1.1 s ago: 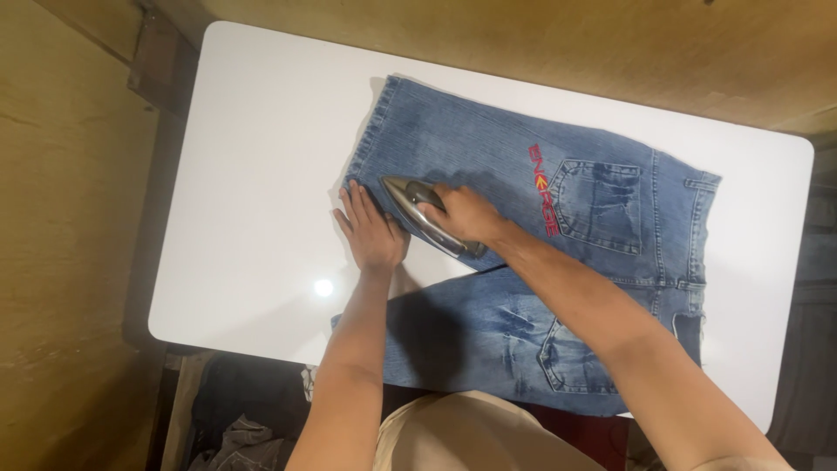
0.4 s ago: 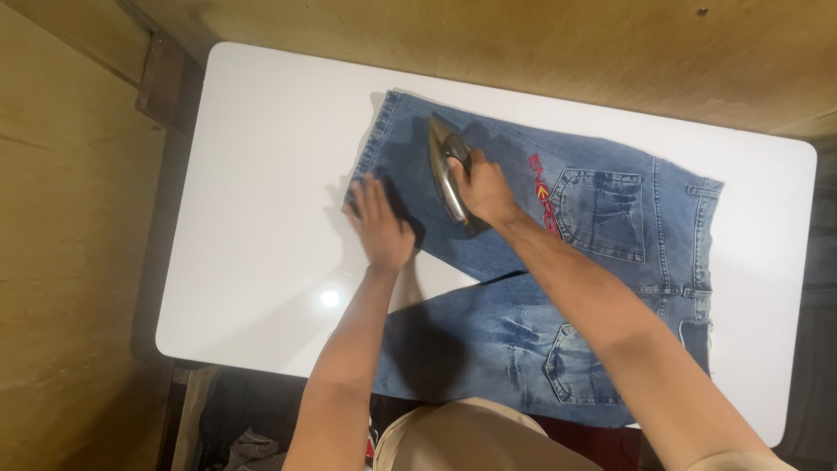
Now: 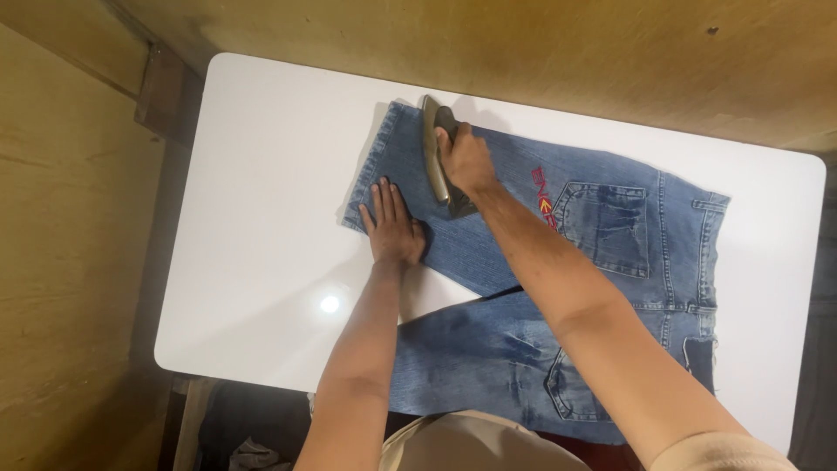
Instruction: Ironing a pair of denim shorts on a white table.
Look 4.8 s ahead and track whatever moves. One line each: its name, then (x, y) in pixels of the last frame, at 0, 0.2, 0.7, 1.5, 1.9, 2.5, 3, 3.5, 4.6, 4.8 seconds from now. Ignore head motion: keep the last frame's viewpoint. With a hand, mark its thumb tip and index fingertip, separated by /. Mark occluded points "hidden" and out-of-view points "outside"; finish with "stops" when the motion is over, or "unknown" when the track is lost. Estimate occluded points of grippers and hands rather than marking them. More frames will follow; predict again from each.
metal clothes iron with dark handle: (443, 160) (464, 159) (514, 177) (526, 189) (591, 198) (597, 206) (566, 204) (517, 195) (419, 168) (408, 154)
left hand: (414, 220)/(389, 185) (413, 221)/(388, 185) (415, 223)/(391, 186) (458, 233)/(449, 194) (456, 236)/(448, 196) (450, 236)/(444, 195) (449, 235)/(440, 195) (400, 245)/(371, 214) (374, 255)/(343, 230) (374, 255)/(343, 229)
right hand: (437, 131)/(457, 137) (461, 129)/(479, 139) (516, 143)/(532, 157) (528, 156)/(541, 170) (600, 166)/(613, 180) (608, 179)/(612, 200) (571, 174)/(580, 192) (518, 165)/(526, 186) (403, 147)/(424, 147) (390, 139)/(412, 131)

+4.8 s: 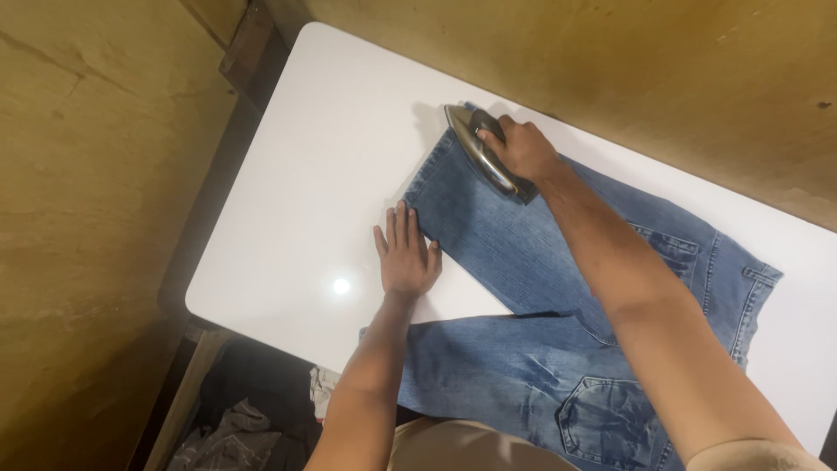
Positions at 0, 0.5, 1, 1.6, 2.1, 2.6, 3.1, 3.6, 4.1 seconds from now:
metal clothes iron with dark handle: (490, 153) (492, 169) (475, 180) (454, 213) (449, 221) (445, 227) (445, 209) (484, 159) (460, 223)
right hand: (480, 134)/(499, 132) (483, 150)/(500, 151) (466, 162)/(480, 161) (445, 202)/(459, 195) (441, 210)/(457, 208) (435, 214)/(451, 211) (435, 195)/(451, 191) (477, 138)/(498, 138) (454, 211)/(462, 206)

